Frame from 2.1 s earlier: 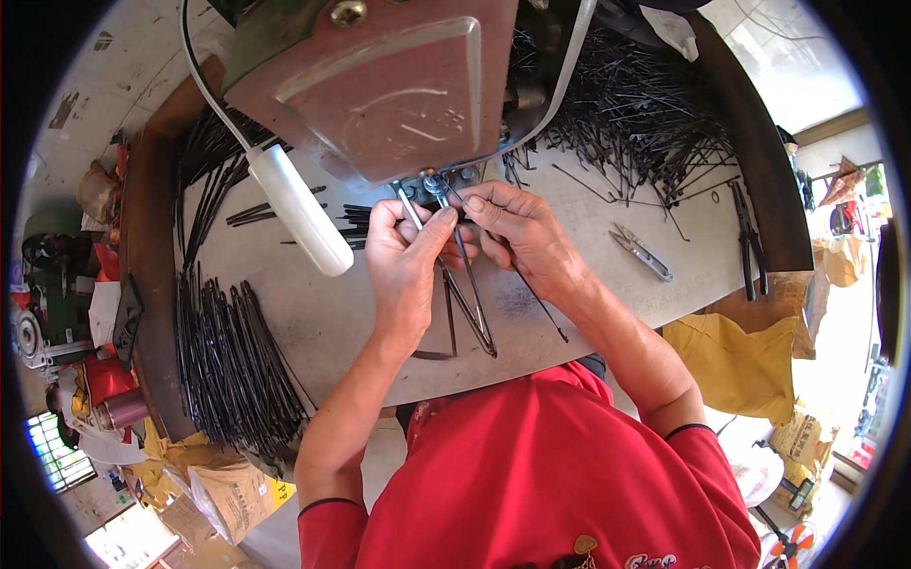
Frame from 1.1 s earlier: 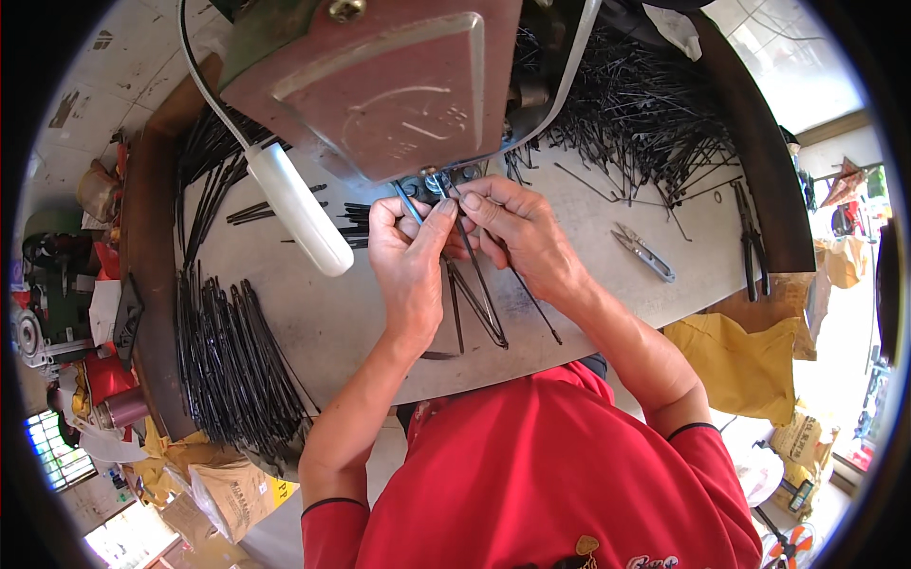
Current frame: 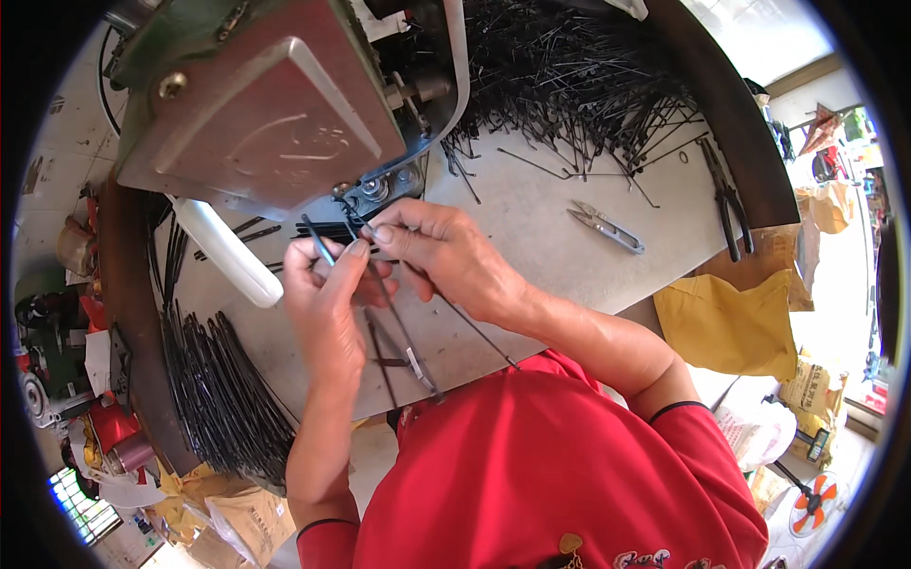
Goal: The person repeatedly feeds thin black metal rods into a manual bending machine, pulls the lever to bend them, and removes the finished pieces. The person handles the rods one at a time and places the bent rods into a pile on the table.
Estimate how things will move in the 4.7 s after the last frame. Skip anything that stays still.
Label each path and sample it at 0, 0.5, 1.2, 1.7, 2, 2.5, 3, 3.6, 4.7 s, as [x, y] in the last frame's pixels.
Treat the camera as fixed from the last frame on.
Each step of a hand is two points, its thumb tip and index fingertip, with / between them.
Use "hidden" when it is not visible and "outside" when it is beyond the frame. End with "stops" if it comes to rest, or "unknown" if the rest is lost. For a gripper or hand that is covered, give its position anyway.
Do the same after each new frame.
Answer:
short black metal rod: hidden [378, 260] [371, 285] [352, 248] [366, 230] [365, 231] [365, 232] [368, 232] [373, 233]
thin hooked wire: hidden hidden [532, 155] [432, 208] [402, 214] [396, 207] stops
left hand: [352, 245]/[333, 252] [318, 300]/[319, 284] [364, 277]/[360, 260] [346, 230]/[346, 210] [363, 207]/[365, 189] [365, 204]/[364, 188] [361, 205]/[365, 187] [364, 206]/[366, 187] [372, 215]/[372, 191]
right hand: [390, 235]/[378, 248] [556, 168]/[559, 166] [550, 160]/[558, 152] [457, 224]/[452, 219] [413, 221]/[418, 212] [470, 270]/[469, 255] [410, 212]/[412, 197] stops

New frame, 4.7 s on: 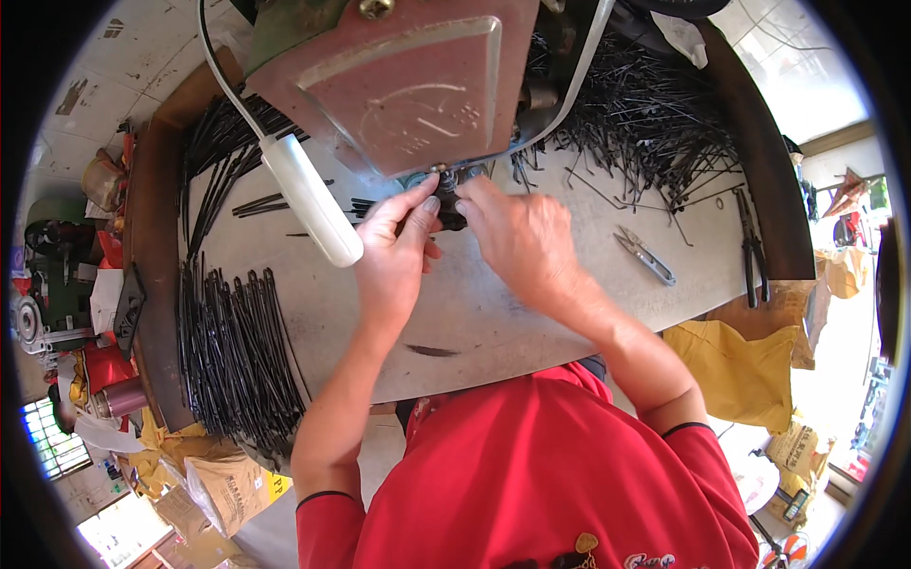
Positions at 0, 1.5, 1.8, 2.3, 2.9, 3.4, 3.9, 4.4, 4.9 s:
short black metal rod: [430, 222] [513, 250] [476, 217] [474, 219] stops
thin hooked wire: [455, 195] [486, 239] hidden hidden hidden hidden hidden hidden hidden
long black metal channel rod: hidden [273, 240] [423, 268] [431, 267] [437, 267] stops
left hand: [435, 204]/[437, 181] [347, 191]/[344, 172] [428, 201]/[429, 180] [434, 196]/[430, 177] stops
right hand: [476, 207]/[477, 195] [498, 252]/[499, 251] [466, 194]/[456, 202] [467, 197]/[459, 193] [466, 200]/[457, 198] [460, 206]/[459, 201] [458, 201]/[458, 198] [460, 202]/[457, 198] [461, 207]/[463, 203]

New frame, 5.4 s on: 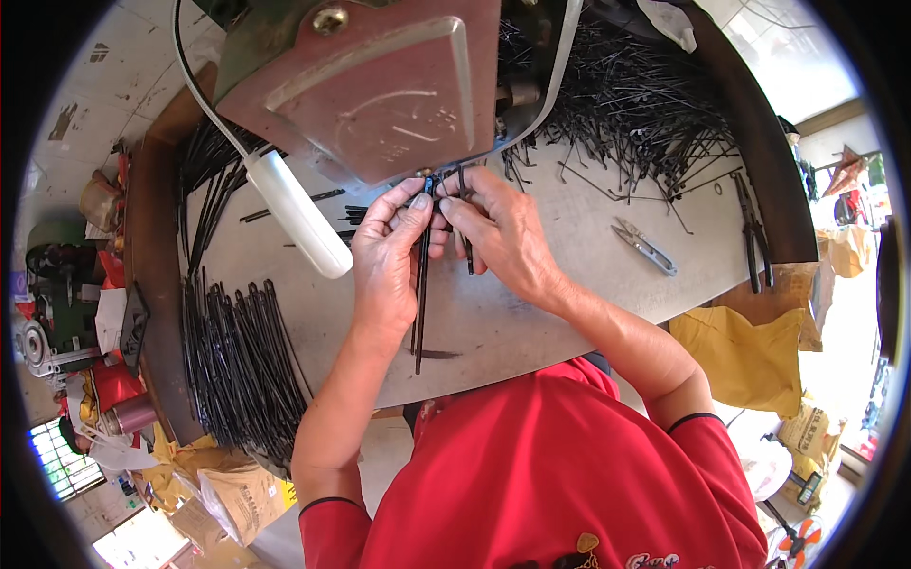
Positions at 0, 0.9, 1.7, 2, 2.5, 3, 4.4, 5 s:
short black metal rod: [465, 222] [479, 216] [453, 228] [456, 236] [486, 168] [488, 171] [369, 278] [424, 234]
long black metal channel rod: [423, 279] [395, 284] [440, 282] [435, 273] [399, 197] [395, 194] [378, 298] [426, 285]
long thin black rod: hidden hidden hidden hidden hidden hidden [675, 161] [516, 285]
left hand: [424, 198]/[424, 183] [418, 197]/[414, 187] [451, 278]/[442, 244] [453, 275]/[445, 240] [370, 204]/[362, 198] [379, 200]/[370, 197] [343, 213]/[350, 205] [418, 202]/[418, 194]
right hand: [453, 206]/[450, 199] [458, 191]/[460, 206] [441, 238]/[447, 224] [456, 232]/[456, 221] [511, 155]/[494, 162] [515, 158]/[498, 165] [687, 173]/[680, 160] [470, 198]/[472, 202]

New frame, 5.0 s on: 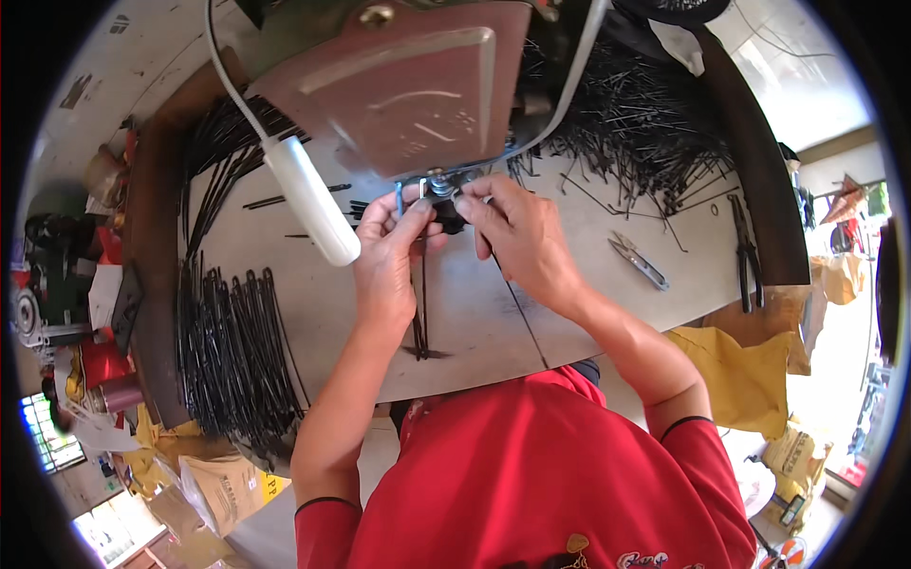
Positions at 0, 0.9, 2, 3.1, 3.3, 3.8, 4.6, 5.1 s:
long black metal channel rod: [421, 284] [421, 283] [429, 286] [467, 280] [465, 283] [458, 288] hidden hidden
thin hooked wire: hidden hidden hidden hidden hidden hidden [576, 188] [584, 220]
left hand: [419, 203]/[418, 196] [431, 188]/[427, 186] [436, 222]/[426, 226] [444, 202]/[426, 210] [444, 202]/[426, 208] [441, 198]/[418, 208] [260, 305]/[247, 282] [305, 261]/[299, 256]
right hand: [469, 202]/[471, 206] [454, 194]/[448, 203] [471, 219]/[468, 227] [468, 210]/[452, 212] [466, 210]/[451, 213] [467, 202]/[451, 207] [596, 195]/[604, 190] [588, 229]/[592, 219]

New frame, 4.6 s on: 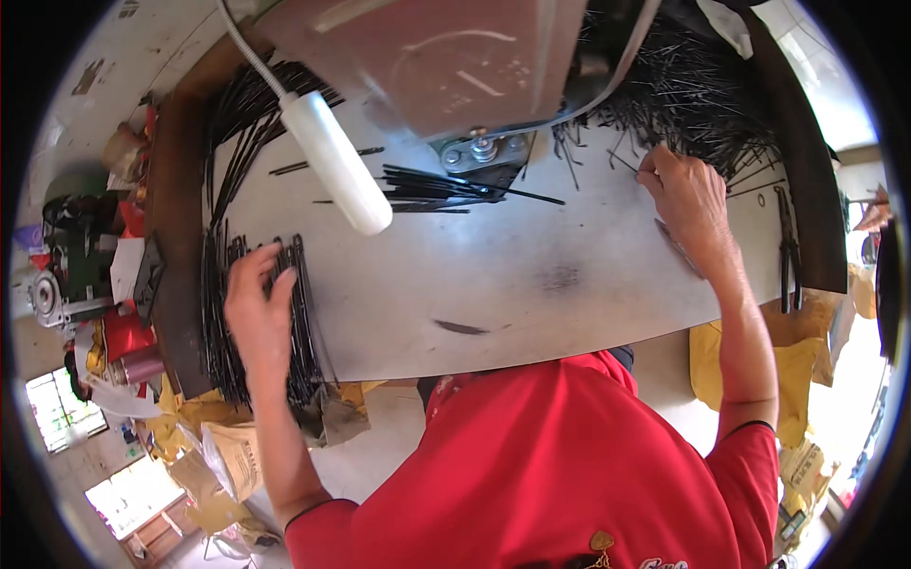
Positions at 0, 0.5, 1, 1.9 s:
short black metal rod: hidden [342, 223] [326, 228] [457, 189]
thin hooked wire: [626, 164] [634, 198] [593, 201] [500, 173]
left hand: [285, 272]/[272, 248] [335, 227]/[329, 221] [322, 235]/[318, 227] [461, 164]/[465, 149]
right hand: [647, 173]/[655, 168] [637, 208]/[643, 198] [609, 227]/[593, 212] [520, 194]/[515, 169]

